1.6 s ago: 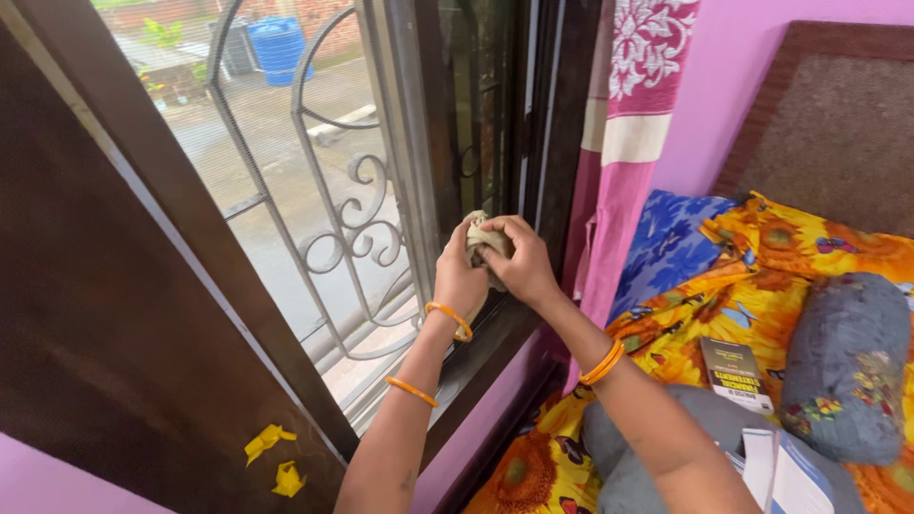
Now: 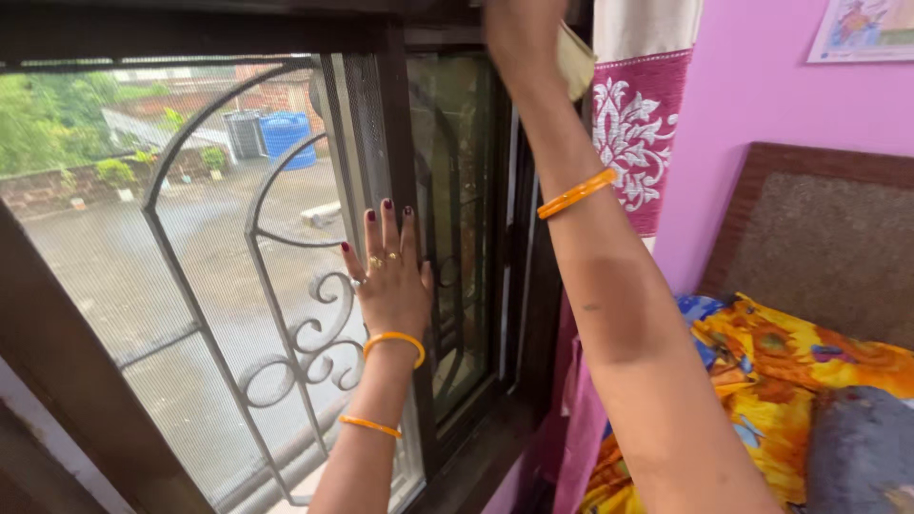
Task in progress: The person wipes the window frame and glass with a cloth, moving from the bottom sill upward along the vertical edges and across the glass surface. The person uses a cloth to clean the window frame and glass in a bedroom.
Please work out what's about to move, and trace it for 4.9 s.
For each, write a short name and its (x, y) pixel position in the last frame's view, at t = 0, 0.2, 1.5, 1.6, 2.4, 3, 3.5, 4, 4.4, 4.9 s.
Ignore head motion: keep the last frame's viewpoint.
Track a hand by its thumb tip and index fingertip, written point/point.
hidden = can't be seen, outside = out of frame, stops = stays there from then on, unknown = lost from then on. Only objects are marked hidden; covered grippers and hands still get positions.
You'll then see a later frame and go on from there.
beige cleaning cloth: hidden (534, 50) (585, 83) (588, 85) (562, 281) (458, 67) (472, 62) (511, 129) (537, 174) (528, 314)
left hand: (426, 263)/(406, 209) (424, 260)/(405, 211) (431, 273)/(420, 240) (430, 273)/(418, 239) (432, 275)/(423, 246) (421, 285)/(421, 248) (416, 287)/(417, 252) (416, 285)/(419, 253) (457, 322)/(454, 296) (468, 404)/(468, 378)

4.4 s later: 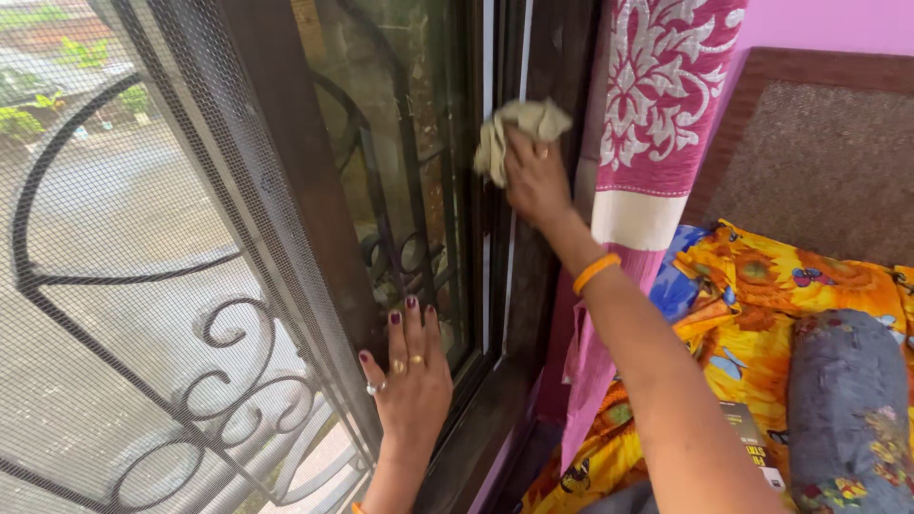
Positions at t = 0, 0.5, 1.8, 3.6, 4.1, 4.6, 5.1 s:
beige cleaning cloth: (517, 134) (513, 298) hidden hidden (517, 200) (510, 296) (496, 348)
left hand: (431, 345)/(424, 312) (453, 430)/(450, 398) (470, 390)/(469, 361) (458, 425)/(454, 398) (498, 420)/(494, 388) (476, 429)/(472, 403) (469, 447)/(464, 420)
right hand: (512, 173)/(507, 145) (506, 321)/(502, 303) unknown

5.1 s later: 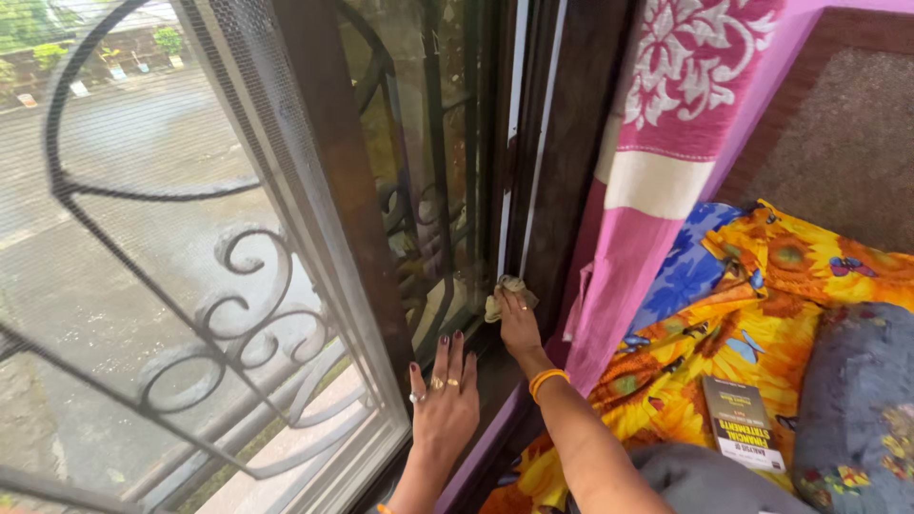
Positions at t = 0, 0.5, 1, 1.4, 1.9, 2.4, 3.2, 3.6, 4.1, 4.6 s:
beige cleaning cloth: (508, 297) (493, 182) outside outside outside outside (491, 102) (495, 185) (486, 310) (495, 59)
left hand: (468, 379)/(465, 354) (448, 359)/(446, 331) (399, 282)/(395, 239) (388, 282)/(386, 240) (393, 286)/(389, 248) (391, 283)/(386, 247) (416, 317)/(408, 284) (427, 354)/(421, 324) (410, 357)/(407, 327) (403, 359)/(404, 323)
right hand: (503, 311)/(496, 286) (530, 164)/(520, 147) outside outside outside outside (486, 145)/(489, 113) (489, 216)/(492, 194) (482, 305)/(490, 283) (483, 70)/(520, 35)

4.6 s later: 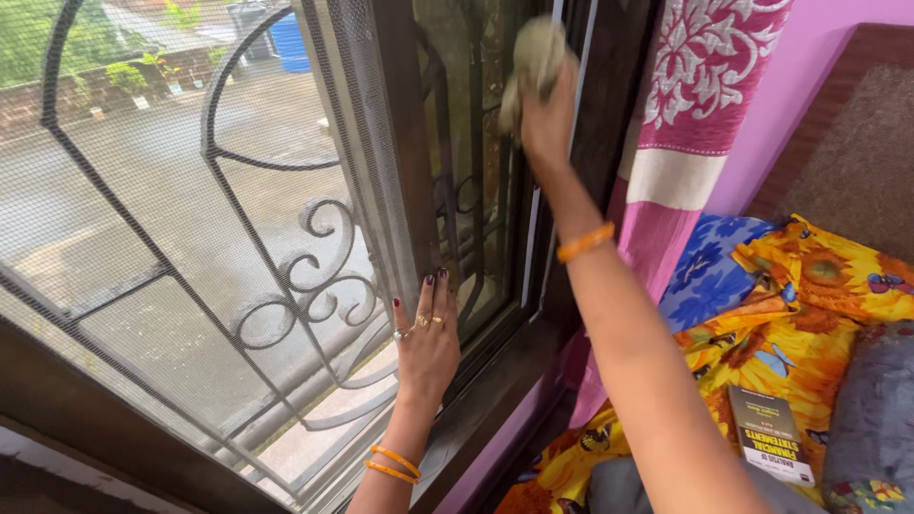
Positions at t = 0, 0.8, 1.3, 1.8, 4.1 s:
beige cleaning cloth: (534, 64) (468, 233) (450, 145) (429, 43) (480, 43)
right hand: (524, 73)/(556, 43) (456, 259)/(449, 224) unknown

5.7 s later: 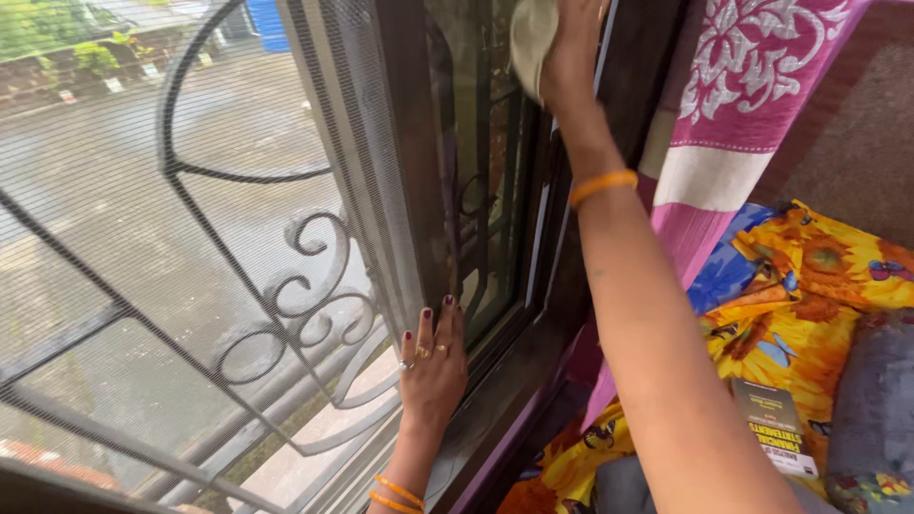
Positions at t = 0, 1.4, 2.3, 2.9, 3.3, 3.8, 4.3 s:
beige cleaning cloth: hidden (508, 222) (483, 322) (500, 186) (515, 299) (526, 217) (524, 229)
brown-framed sliding mesh screen: (193, 200) (193, 200) (197, 224) (215, 213) (226, 215) (300, 193) (359, 196)
left hand: (454, 341)/(454, 310) (456, 372)/(451, 335) (447, 364)/(450, 328) (451, 361)/(455, 323) (460, 363)/(464, 323) (476, 337)/(482, 299) (496, 318)/(497, 286)

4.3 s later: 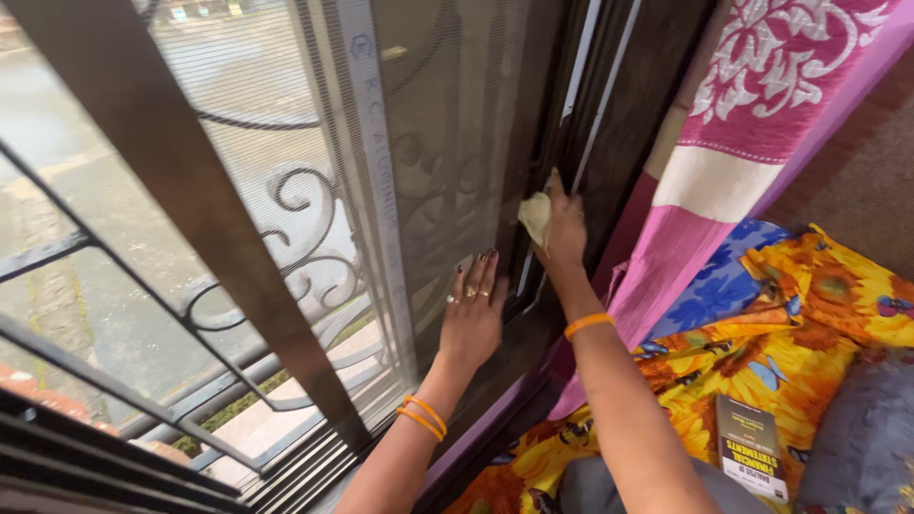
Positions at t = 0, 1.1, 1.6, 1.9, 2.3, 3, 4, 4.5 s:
beige cleaning cloth: (536, 217) (506, 337) (410, 250) (452, 331) (455, 357) (461, 364) (457, 371) (327, 395)
brown-framed sliding mesh screen: (364, 150) (493, 180) stops
left hand: (492, 303)/(498, 270) (440, 378)/(398, 333) (376, 339)/(370, 321) (355, 312)/(355, 277) (364, 291)/(357, 269) (358, 294)/(350, 271) (373, 305)/(373, 286) (318, 359)/(327, 349)
right hand: (527, 218)/(564, 172) (493, 329)/(523, 302) (398, 230)/(421, 209) (445, 311)/(462, 290) (449, 339)/(463, 318) (455, 348)/(468, 327) (451, 356)/(461, 334) (339, 401)/(324, 367)

